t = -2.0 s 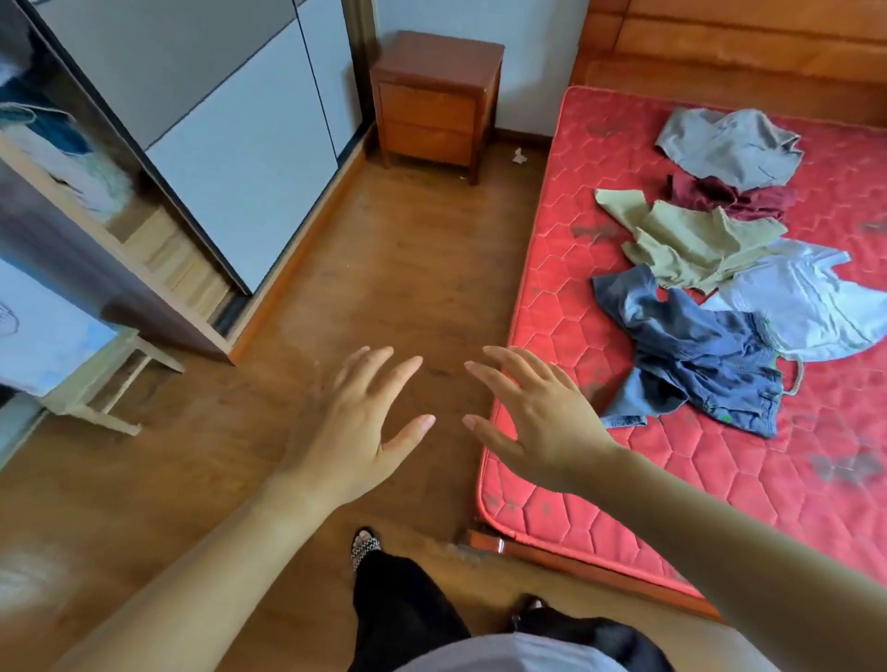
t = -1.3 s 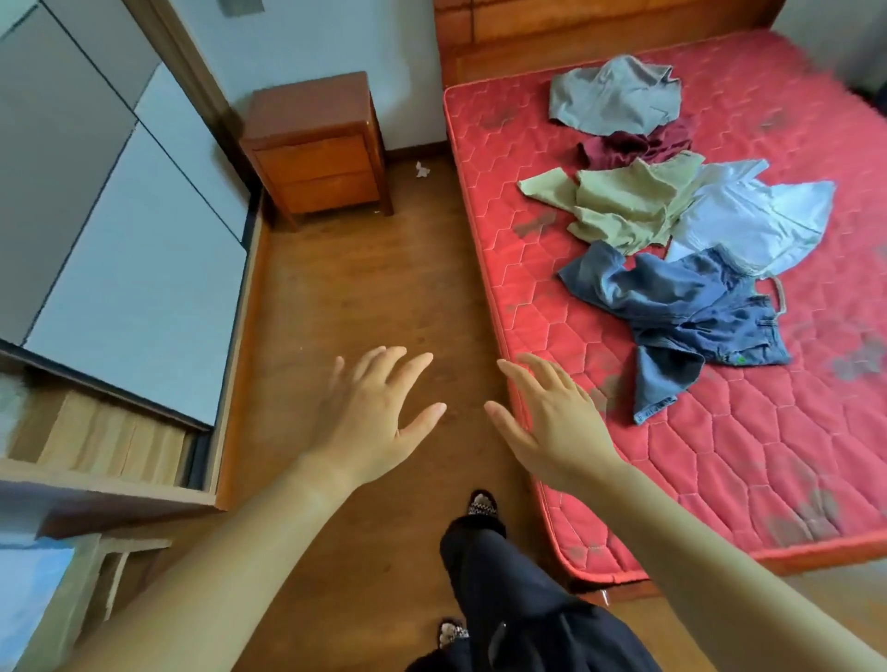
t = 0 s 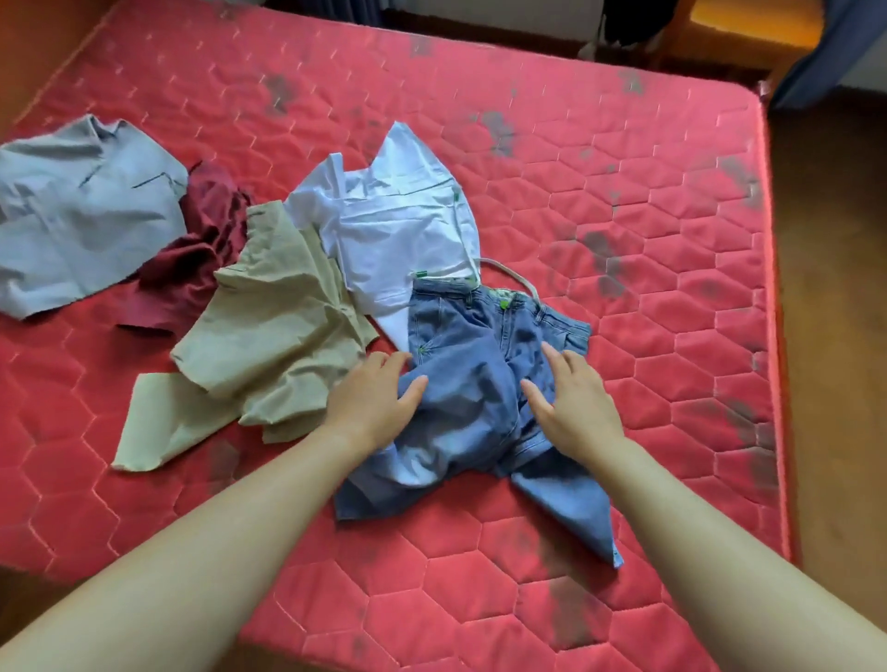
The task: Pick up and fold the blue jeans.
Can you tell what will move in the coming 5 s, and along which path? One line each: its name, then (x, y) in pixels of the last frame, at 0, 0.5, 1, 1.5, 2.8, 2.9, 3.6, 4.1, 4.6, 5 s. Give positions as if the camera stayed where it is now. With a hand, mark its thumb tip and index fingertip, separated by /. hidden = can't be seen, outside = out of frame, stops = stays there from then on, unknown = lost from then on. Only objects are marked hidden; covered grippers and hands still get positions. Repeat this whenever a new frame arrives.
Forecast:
left hand: (422, 376)/(406, 352) (445, 393)/(446, 373) (441, 317)/(434, 306) (445, 329)/(433, 323) unknown
right hand: (523, 382)/(544, 342) (478, 400)/(484, 375) (530, 338)/(545, 317) (563, 364)/(569, 359) unknown

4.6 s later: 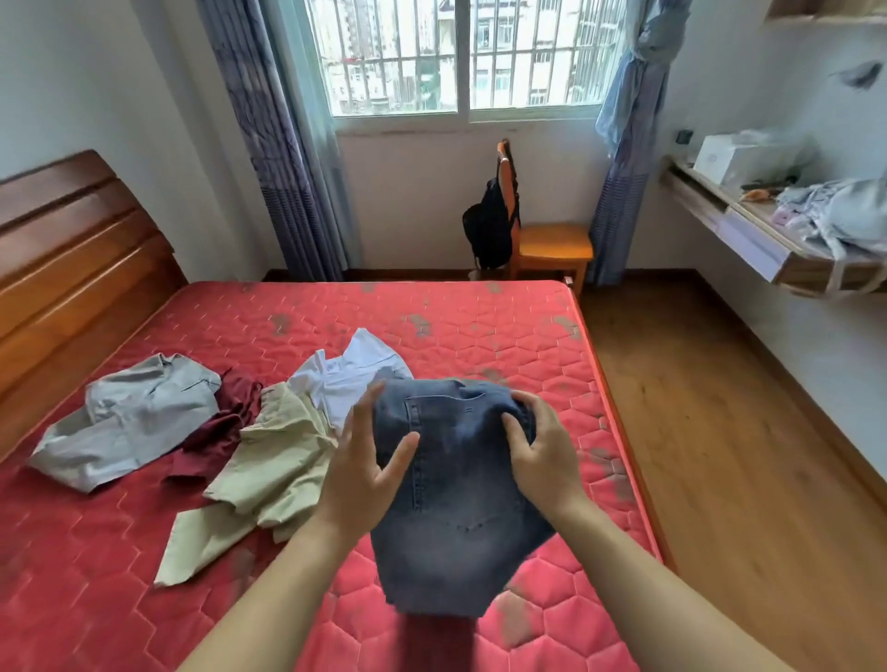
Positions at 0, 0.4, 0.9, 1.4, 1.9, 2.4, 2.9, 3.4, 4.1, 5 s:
blue jeans: (455, 492) (473, 637) outside (496, 513) (488, 459) (488, 472) (489, 465) (486, 395) (502, 418) (498, 502)
left hand: (410, 432)/(391, 388) (384, 536)/(357, 471) (380, 577)/(399, 568) (460, 437)/(462, 424) (461, 463)/(453, 451) (463, 471)/(454, 452) (463, 453)/(462, 449) (453, 385)/(450, 356) (456, 383)/(461, 373) (482, 475)/(477, 463)
right hand: (506, 417)/(504, 398) (569, 487)/(579, 429) (551, 587)/(541, 567) (543, 440)/(540, 432) (508, 447)/(517, 436) (506, 474)/(520, 456) (511, 458)/(512, 454) (525, 384)/(537, 359) (558, 397)/(558, 395) (524, 476)/(534, 465)

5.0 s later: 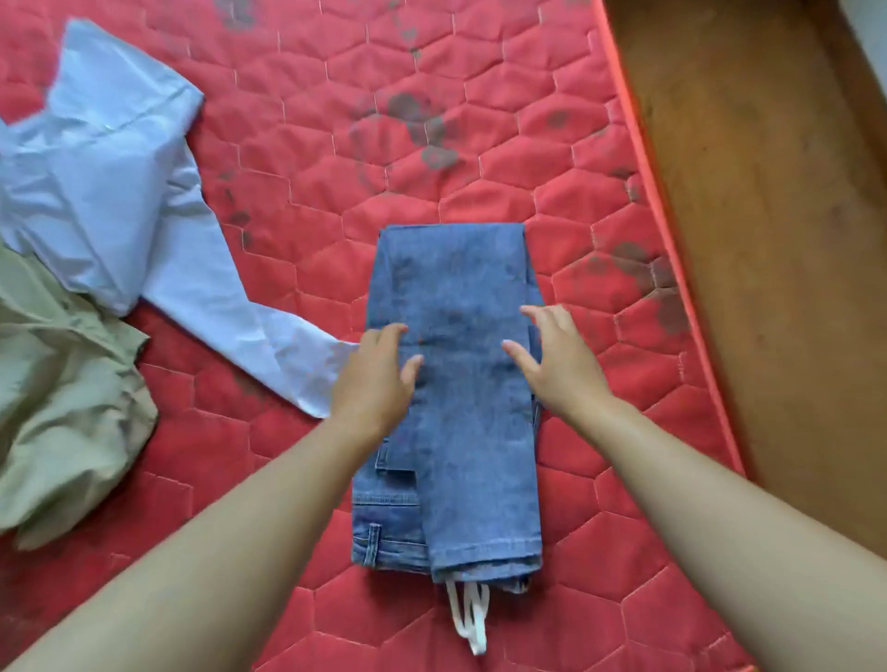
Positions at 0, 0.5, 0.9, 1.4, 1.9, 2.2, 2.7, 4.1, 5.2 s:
blue jeans: (457, 402) (457, 392) (456, 395) (449, 405) (448, 397) (447, 399) (457, 398) (466, 479) (572, 406)
left hand: (416, 355)/(401, 326) (421, 433)/(398, 419) (439, 469)/(406, 426) (410, 482)/(404, 443) (391, 482)/(379, 439) (395, 372)/(386, 338) (418, 329)/(402, 304) (376, 566)/(354, 509) (541, 413)/(494, 357)
right hand: (506, 343)/(523, 311) (513, 464)/(535, 443) (520, 478)/(534, 457) (493, 506)/(508, 473) (481, 495)/(503, 456) (488, 377)/(509, 345) (457, 262)/(473, 224) (471, 633)/(468, 593) (625, 408)/(656, 369)

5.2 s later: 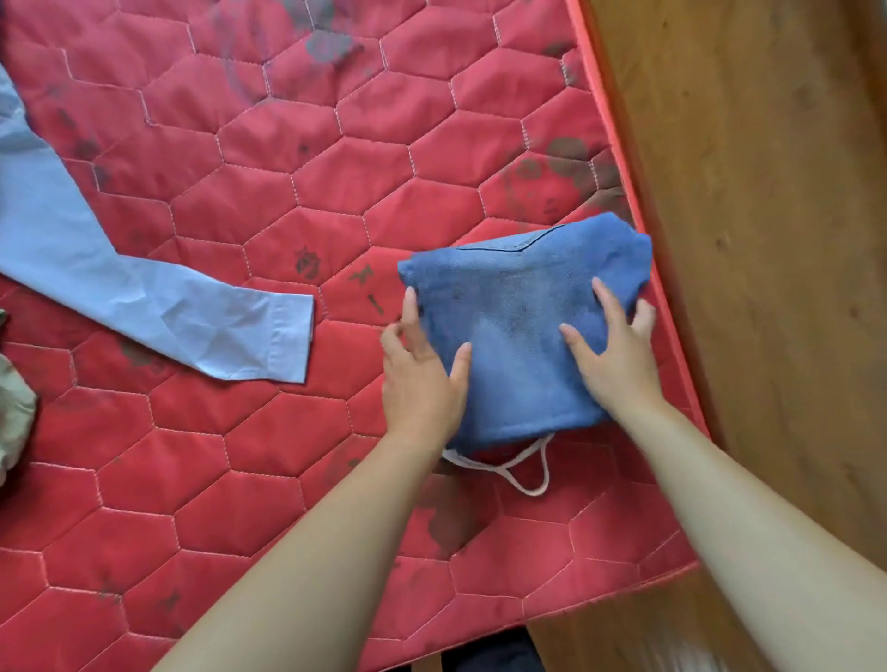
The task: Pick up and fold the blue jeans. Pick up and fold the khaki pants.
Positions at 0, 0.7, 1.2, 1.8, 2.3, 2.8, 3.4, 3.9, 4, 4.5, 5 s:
blue jeans: (524, 333) (524, 311) stops
khaki pants: (14, 409) (14, 409) (14, 409) (14, 409) (19, 388) (103, 443) outside hidden hidden hidden hidden
left hand: (466, 344)/(406, 287) (317, 336)/(294, 301) outside outside outside outside outside unknown
right hand: (562, 327)/(596, 280) (359, 333)/(375, 296) outside/(12, 312) outside outside outside outside unknown

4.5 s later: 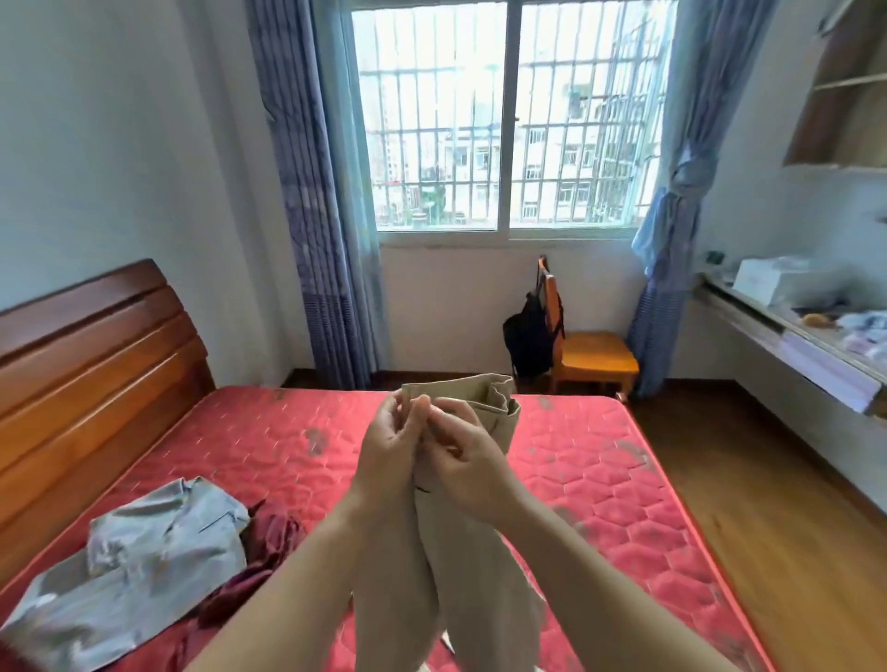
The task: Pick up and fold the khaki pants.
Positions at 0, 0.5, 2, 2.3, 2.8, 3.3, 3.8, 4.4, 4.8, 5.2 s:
khaki pants: (450, 540) (405, 363) (516, 273) (506, 303) (516, 323) (525, 409) (523, 558) hidden outside (429, 623)
left hand: (422, 398)/(431, 402) (350, 155)/(380, 163) (418, 102)/(396, 12) (419, 150)/(398, 63) (465, 198)/(397, 115) (487, 267)/(441, 195) (476, 398)/(404, 287) unknown
right hand: (425, 433)/(409, 412) (474, 282)/(519, 220) (618, 58)/(613, 20) (589, 113)/(590, 82) (580, 141)/(581, 114) (586, 223)/(586, 196) (636, 326)/(626, 277) unknown

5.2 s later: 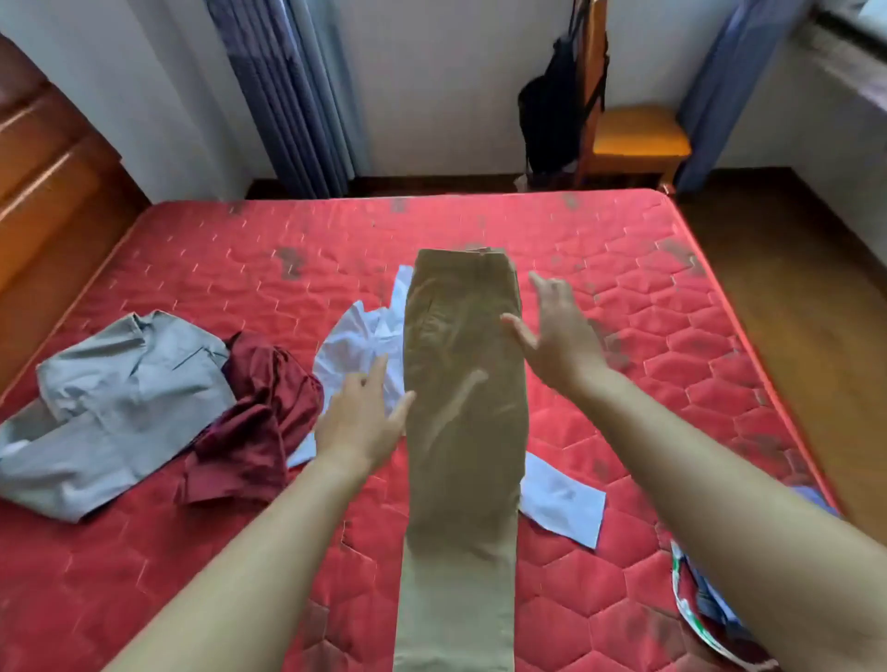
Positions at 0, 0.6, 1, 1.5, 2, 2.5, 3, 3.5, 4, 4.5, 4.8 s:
khaki pants: (464, 450) (464, 450) (451, 470) (452, 480) (467, 625) (475, 549) (471, 501) (472, 502) (463, 503) stops
left hand: (411, 388)/(382, 346) (424, 480)/(415, 457) (421, 469)/(424, 457) (398, 453)/(398, 422) (321, 417)/(338, 393) (407, 419)/(410, 401) (437, 519)/(430, 502) (443, 525)/(429, 489) (417, 554)/(415, 519) (418, 578)/(405, 535) (419, 560)/(405, 519)
right hand: (507, 314)/(533, 274) (487, 491)/(508, 470) (504, 479)/(506, 451) (523, 466)/(521, 427) (656, 424)/(634, 393) (568, 432)/(571, 418) (507, 526)/(520, 505) (517, 543)/(533, 521) (499, 564)/(516, 538) (489, 588)/(516, 550) (491, 577)/(516, 541)

